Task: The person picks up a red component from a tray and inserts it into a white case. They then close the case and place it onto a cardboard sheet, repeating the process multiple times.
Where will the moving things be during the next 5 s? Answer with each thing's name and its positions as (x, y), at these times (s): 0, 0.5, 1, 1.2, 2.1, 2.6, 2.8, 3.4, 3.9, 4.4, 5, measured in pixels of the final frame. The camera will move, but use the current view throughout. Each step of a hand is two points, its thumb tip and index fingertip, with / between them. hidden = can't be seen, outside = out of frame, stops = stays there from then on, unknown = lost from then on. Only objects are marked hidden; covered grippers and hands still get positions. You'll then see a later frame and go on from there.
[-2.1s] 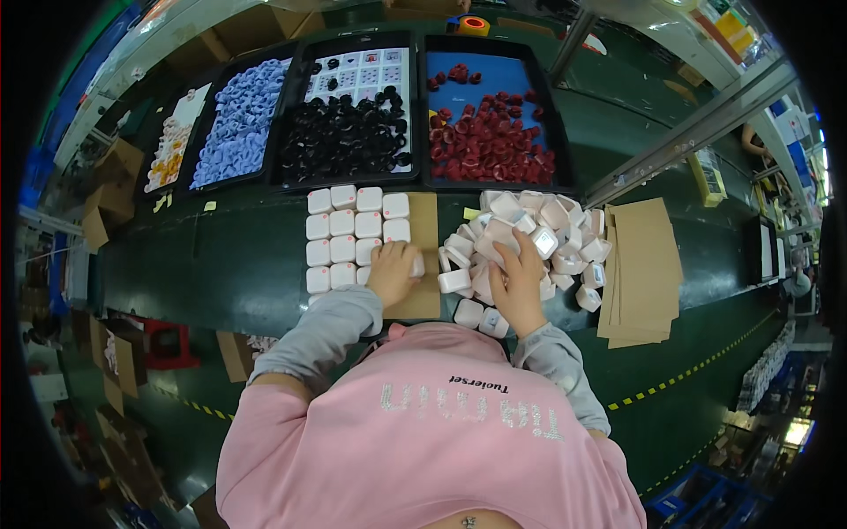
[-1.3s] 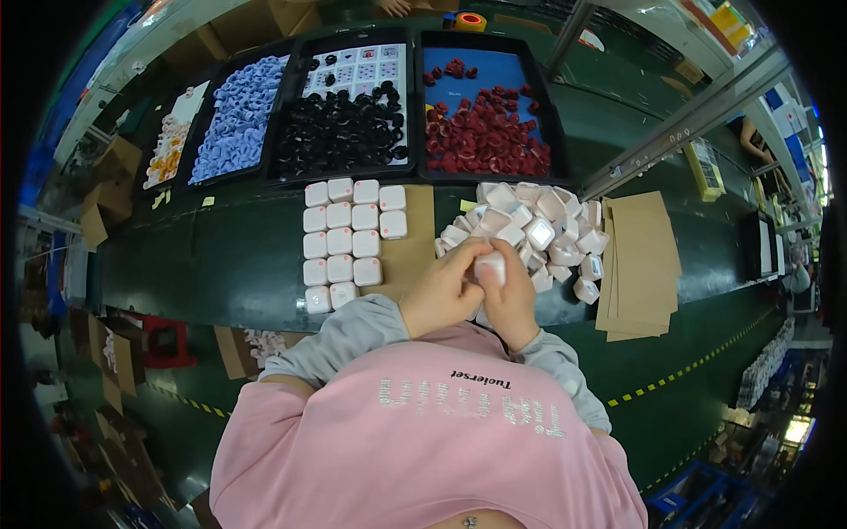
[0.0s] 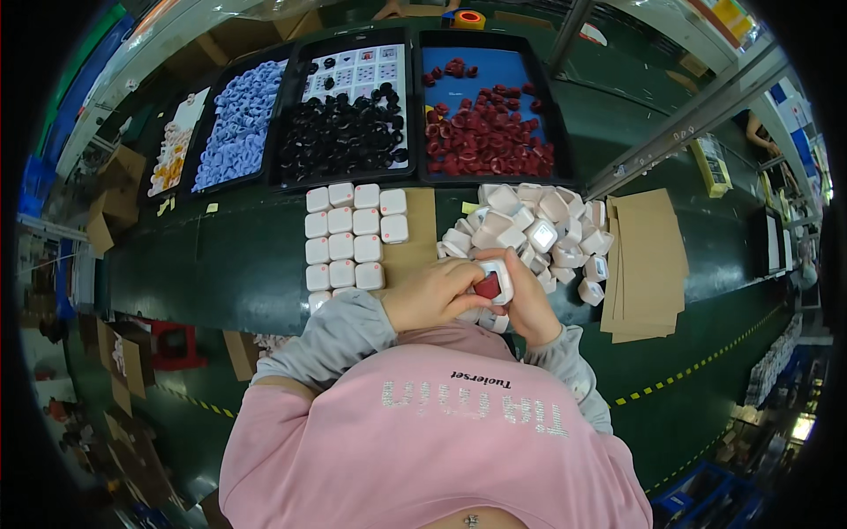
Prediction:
white case: (494, 282) (496, 268) (494, 263) (498, 262) (475, 252) (448, 203) (420, 208) stops
white case: (394, 227) (394, 227) (394, 227) (394, 227) hidden hidden (414, 231) (468, 250) (489, 260) (483, 261) (468, 242)
red component: (487, 286) (494, 273) (491, 265) (491, 262) (454, 189) hidden hidden hidden hidden hidden hidden
red component: hidden hidden hidden hidden hidden hidden hidden hidden (489, 259) (472, 259) (445, 253)
left hand: (485, 307)/(475, 285) (483, 292)/(475, 279) (495, 290)/(491, 254) (492, 284)/(493, 259) (462, 208)/(454, 184) (409, 234)/(395, 213) (419, 240)/(407, 216) (463, 272)/(471, 234) (452, 268)/(467, 249) (473, 274)/(472, 251) (446, 270)/(443, 249)
right hand: (512, 248)/(479, 256) (516, 238)/(481, 250) (521, 235)/(494, 234) (519, 239)/(495, 238) (506, 233)/(488, 234) (458, 211)/(463, 186) (451, 237)/(449, 219) (468, 255)/(475, 220) (515, 238)/(486, 232) (498, 239)/(478, 235) (481, 214)/(455, 226)

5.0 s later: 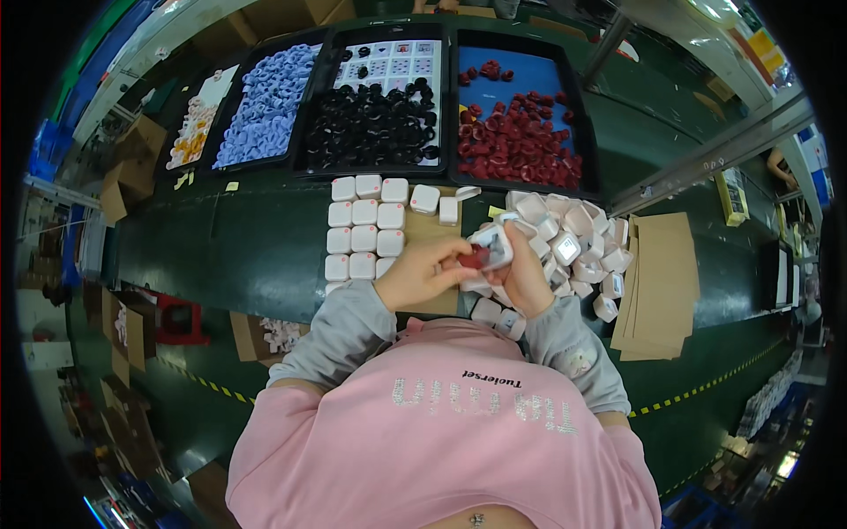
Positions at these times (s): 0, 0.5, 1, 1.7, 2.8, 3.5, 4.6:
white case: (492, 247) (507, 229) (485, 244) hidden hidden hidden hidden
white case: (425, 198) (426, 200) (427, 201) (501, 262) (507, 276) (496, 246) (477, 213)
white case: (394, 190) (394, 190) (394, 190) (394, 190) (394, 190) (394, 190) (482, 227)
red component: (472, 258) (470, 138) hidden hidden hidden hidden hidden
red component: hidden hidden hidden hidden (497, 274) (482, 197) hidden
left hand: (471, 275)/(471, 254) (479, 151)/(473, 144) (427, 217)/(430, 190) (494, 279)/(504, 234) (498, 287)/(491, 273) (483, 216)/(473, 198) (470, 240)/(476, 205)
right hand: (510, 222)/(482, 231) (501, 232)/(508, 211) (495, 255)/(497, 237) (501, 262)/(511, 229) (520, 251)/(498, 242) (527, 231)/(507, 229) (484, 235)/(492, 209)

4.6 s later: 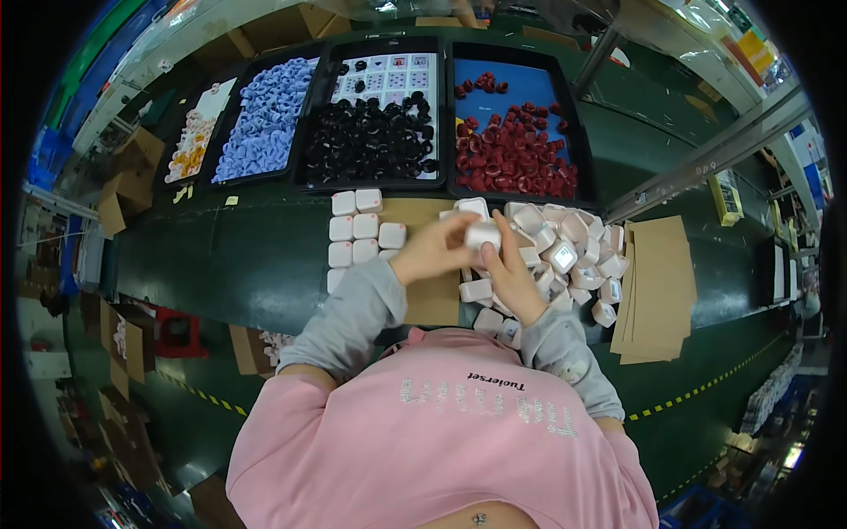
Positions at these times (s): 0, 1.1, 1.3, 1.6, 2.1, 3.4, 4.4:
white case: (483, 238) (507, 275) (508, 281) (510, 277) (546, 247) (560, 256) (560, 256)
white case: hidden hidden hidden hidden hidden (499, 271) (515, 282)
left hand: (471, 252)/(476, 216) (494, 289)/(495, 269) (498, 297)/(493, 278) (496, 295)/(493, 272) (491, 201)/(486, 171) (489, 295)/(503, 239) (493, 288)/(505, 259)
right hand: (485, 246)/(492, 221) (518, 256)/(502, 252) (516, 258)/(499, 254) (521, 252)/(495, 254) (566, 240)/(557, 231) (513, 257)/(504, 231) (525, 270)/(517, 256)

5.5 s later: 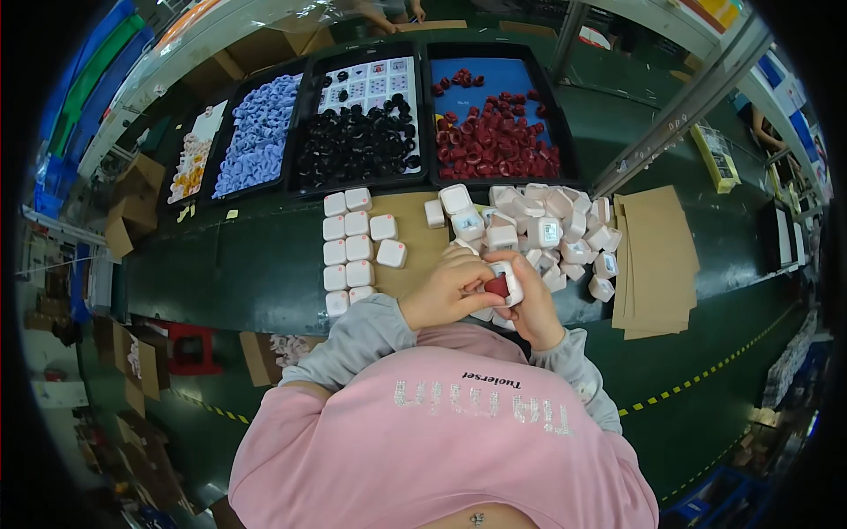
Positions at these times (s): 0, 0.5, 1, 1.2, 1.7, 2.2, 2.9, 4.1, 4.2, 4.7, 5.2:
white case: (504, 283) (542, 276) (506, 265) (500, 212) (485, 197) (475, 195) (475, 195) (475, 195) (475, 195) (475, 195) hidden
white case: (390, 253) (390, 253) (390, 253) (390, 253) (400, 252) (407, 237) (440, 258) (443, 285) (442, 285) (449, 284) (489, 257)
left hand: (497, 305)/(490, 286) (509, 298)/(501, 273) (432, 215)/(420, 197) (387, 273)/(379, 256) (409, 268)/(402, 240) (412, 256)/(403, 224) (431, 282)/(429, 225) (429, 288)/(438, 269) (435, 292)/(439, 273) (441, 302)/(439, 279) (458, 187)/(446, 143)
right hand: (518, 257)/(490, 260) (554, 248)/(523, 258) (501, 283)/(519, 247) (492, 228)/(509, 196) (485, 203)/(489, 194) (453, 209)/(451, 200) (445, 261)/(455, 228) (464, 263)/(443, 258) (464, 264)/(445, 258) (467, 262)/(445, 264) (528, 261)/(512, 252)

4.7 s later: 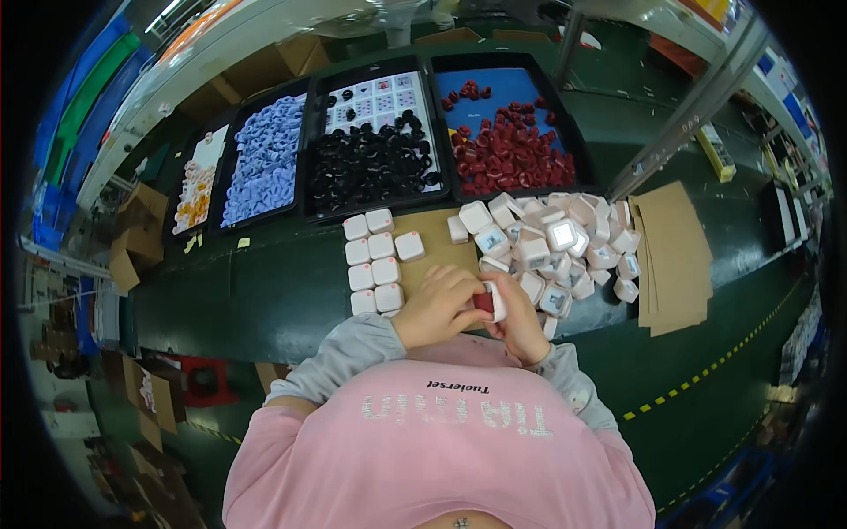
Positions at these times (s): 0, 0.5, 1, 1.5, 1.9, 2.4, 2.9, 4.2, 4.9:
white case: (492, 302) (524, 270) (612, 300) (602, 304) stops
white case: (409, 246) (411, 247) (412, 248) (482, 255) (492, 270) (475, 287) (486, 296) (478, 258) (458, 261)
white case: (379, 221) (379, 221) (379, 221) (379, 221) (379, 221) (379, 221) (379, 221) (381, 221) (408, 226)
left hand: (484, 320)/(480, 297) (491, 202)/(475, 157) (418, 261)/(416, 234) (477, 267)/(476, 224) (480, 278)/(488, 242) (465, 300)/(476, 269) (473, 306)/(476, 288) (391, 231)/(375, 217) (412, 242)/(389, 219)
right hand: (505, 277)/(482, 281) (563, 271)/(545, 262) (624, 310)/(626, 306) (603, 308)/(614, 308) (560, 290)/(572, 266) (472, 289)/(480, 260) (501, 277)/(482, 271) (452, 279)/(452, 262) (443, 307)/(441, 288)

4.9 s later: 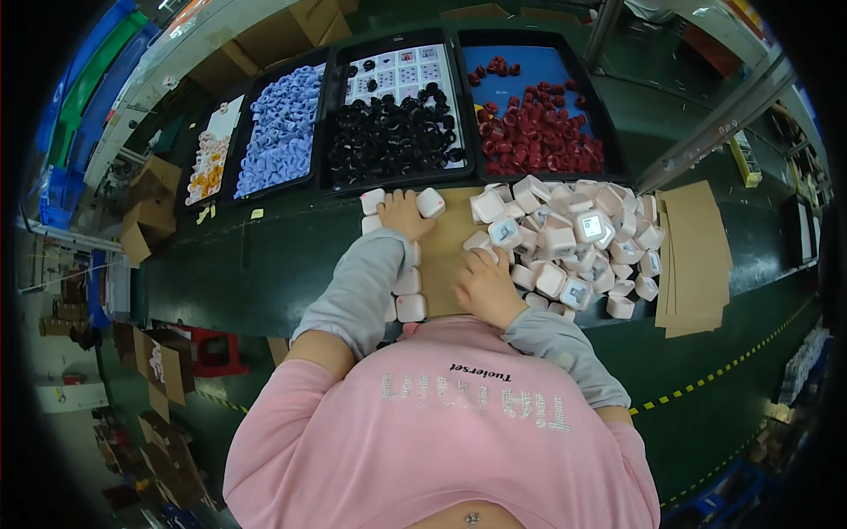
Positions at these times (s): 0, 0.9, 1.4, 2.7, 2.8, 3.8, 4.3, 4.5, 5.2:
white case: (429, 204) (487, 272) (504, 281) (493, 277) (490, 279) hidden hidden hidden hidden
white case: (404, 226) (404, 226) (404, 226) (412, 223) (412, 223) (494, 267) (501, 275) (503, 271) (517, 277)
left hand: (432, 220)/(409, 195) (482, 290)/(492, 254) (489, 283)/(497, 262) (435, 221)/(414, 206) (423, 237)/(402, 215) (491, 283)/(500, 243) (477, 277)/(492, 252) (476, 265)/(492, 241) (505, 296)/(501, 274)
right hand: (460, 291)/(460, 272) (483, 278)/(497, 247) (516, 260)/(493, 251) (514, 278)/(525, 247) (511, 278)/(522, 246) (493, 274)/(504, 241) (510, 269)/(503, 249) (521, 261)/(505, 247) (538, 257)/(510, 252)

